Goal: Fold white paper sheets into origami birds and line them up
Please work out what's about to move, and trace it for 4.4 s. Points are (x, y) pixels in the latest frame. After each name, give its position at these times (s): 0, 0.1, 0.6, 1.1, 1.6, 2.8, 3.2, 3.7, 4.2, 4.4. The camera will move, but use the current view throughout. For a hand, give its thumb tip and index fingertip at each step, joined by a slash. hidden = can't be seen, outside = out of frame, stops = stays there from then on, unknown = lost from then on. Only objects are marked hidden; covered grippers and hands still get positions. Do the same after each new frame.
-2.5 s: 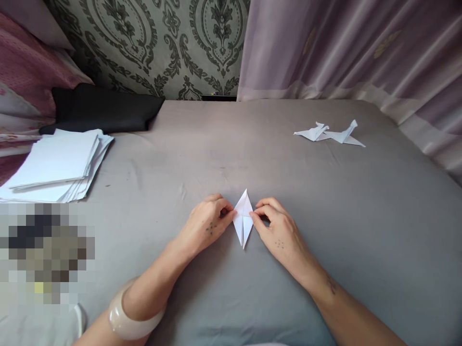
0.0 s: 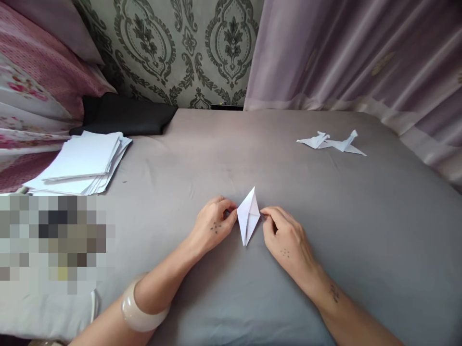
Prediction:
white folded paper origami bird: (248, 215) (251, 216) (253, 210) (261, 220) (257, 219) (259, 223) (258, 224) (258, 222) (258, 217) (259, 217)
left hand: (237, 209)/(239, 213) (239, 211)/(241, 214) (251, 210)/(246, 208) (248, 218)/(249, 218) (249, 218)/(250, 212) (251, 223)/(253, 211) (259, 233)/(247, 201) (260, 230)/(254, 208) (252, 210)/(256, 209) (250, 210)/(252, 203)
right hand: (271, 221)/(259, 215) (269, 218)/(259, 208) (269, 215)/(269, 201) (276, 219)/(275, 212) (273, 222)/(275, 213) (275, 233)/(278, 230) (279, 224)/(278, 223) (267, 221)/(264, 212) (267, 213)/(261, 208) (268, 214)/(262, 210)

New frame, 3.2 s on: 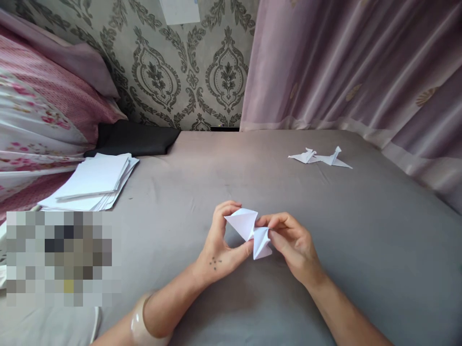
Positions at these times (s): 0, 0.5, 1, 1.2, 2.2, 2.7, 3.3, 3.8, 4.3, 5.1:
white folded paper origami bird: (252, 233) (252, 231) (253, 226) (253, 226) (252, 225) (250, 222) (256, 222) (260, 236) (257, 244) (258, 233)
left hand: (254, 241)/(242, 212) (254, 238)/(248, 219) (246, 220)/(250, 220) (244, 219)/(247, 214) (246, 221)/(248, 218) (250, 235)/(261, 217) (250, 227)/(251, 227) (246, 238)/(260, 239) (243, 241)/(258, 245) (253, 242)/(254, 241)
right hand: (271, 232)/(270, 231) (260, 229)/(258, 222) (260, 222)/(256, 219) (261, 223)/(257, 220) (252, 237)/(249, 234) (254, 240)/(248, 232) (259, 233)/(250, 228) (267, 238)/(265, 222) (268, 242)/(263, 228) (262, 244)/(258, 243)

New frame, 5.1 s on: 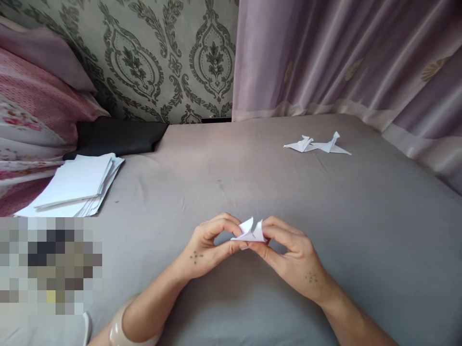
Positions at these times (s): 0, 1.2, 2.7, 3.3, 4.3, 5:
white folded paper origami bird: (250, 234) (244, 237) (242, 241) (245, 254) stops
left hand: (244, 244)/(245, 243) (247, 229)/(244, 223) (252, 233)/(253, 230) (255, 243)/(257, 246) (258, 240)/(257, 252) (256, 246)/(260, 253)
right hand: (255, 245)/(250, 245) (248, 231)/(250, 241) (252, 232)/(253, 233) (255, 236)/(254, 240) (257, 230)/(259, 216) (254, 234)/(262, 246)

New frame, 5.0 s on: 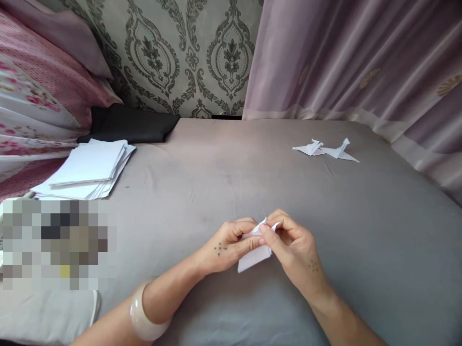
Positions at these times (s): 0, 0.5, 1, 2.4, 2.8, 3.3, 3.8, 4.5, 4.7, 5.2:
white folded paper origami bird: (256, 246) (259, 238) (257, 245) (252, 220) (249, 217) stops
left hand: (265, 239)/(267, 246) (264, 228)/(268, 230) (265, 226)/(269, 235) (250, 210)/(240, 224) (236, 214)/(241, 211) (242, 220)/(245, 216) (243, 218)/(243, 216) (239, 212)/(241, 217) stops
right hand: (263, 227)/(270, 239) (267, 222)/(273, 236) (267, 220)/(275, 236) (259, 214)/(257, 211) (258, 213)/(254, 214) (267, 221)/(254, 215) (264, 219)/(256, 216) (265, 217)/(260, 214) (266, 218)/(259, 215) (265, 212)/(259, 218)

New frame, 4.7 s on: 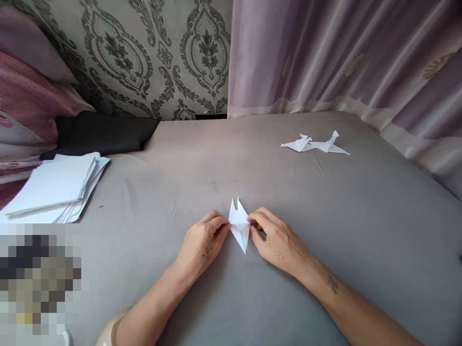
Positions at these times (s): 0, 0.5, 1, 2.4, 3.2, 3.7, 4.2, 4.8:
white folded paper origami bird: (240, 225) (239, 225) (240, 225) (240, 224) (237, 225) (235, 212) (247, 224) (238, 230)
left hand: (227, 225)/(231, 228) (226, 222)/(229, 228) (229, 222)/(229, 229) (228, 239)/(238, 227) (255, 247)/(236, 226) (229, 220)/(235, 221) (242, 228)/(238, 223) (229, 228)/(231, 226)
right hand: (256, 227)/(247, 225) (253, 221)/(248, 228) (250, 219)/(249, 227) (265, 236)/(246, 223) (261, 231)/(242, 224) (259, 225)/(257, 212) (254, 221)/(254, 209) (261, 222)/(253, 217)

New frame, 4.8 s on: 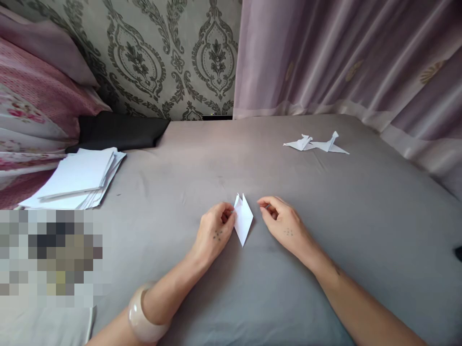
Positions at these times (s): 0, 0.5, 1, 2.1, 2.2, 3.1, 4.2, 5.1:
white folded paper origami bird: (243, 217) (241, 218) (242, 212) (241, 207) (241, 208) (241, 206) (241, 208) (241, 220)
left hand: (234, 215)/(236, 214) (226, 224)/(236, 219) (230, 219)/(233, 221) (231, 215)/(231, 222) (231, 215)/(231, 223) (235, 224)/(240, 222) (223, 232)/(229, 233) (220, 225)/(234, 217)
right hand: (263, 211)/(256, 206) (261, 223)/(246, 220) (255, 222)/(248, 220) (253, 214)/(251, 221) (253, 214)/(251, 221) (253, 224)/(244, 224) (263, 232)/(248, 225) (260, 233)/(240, 224)

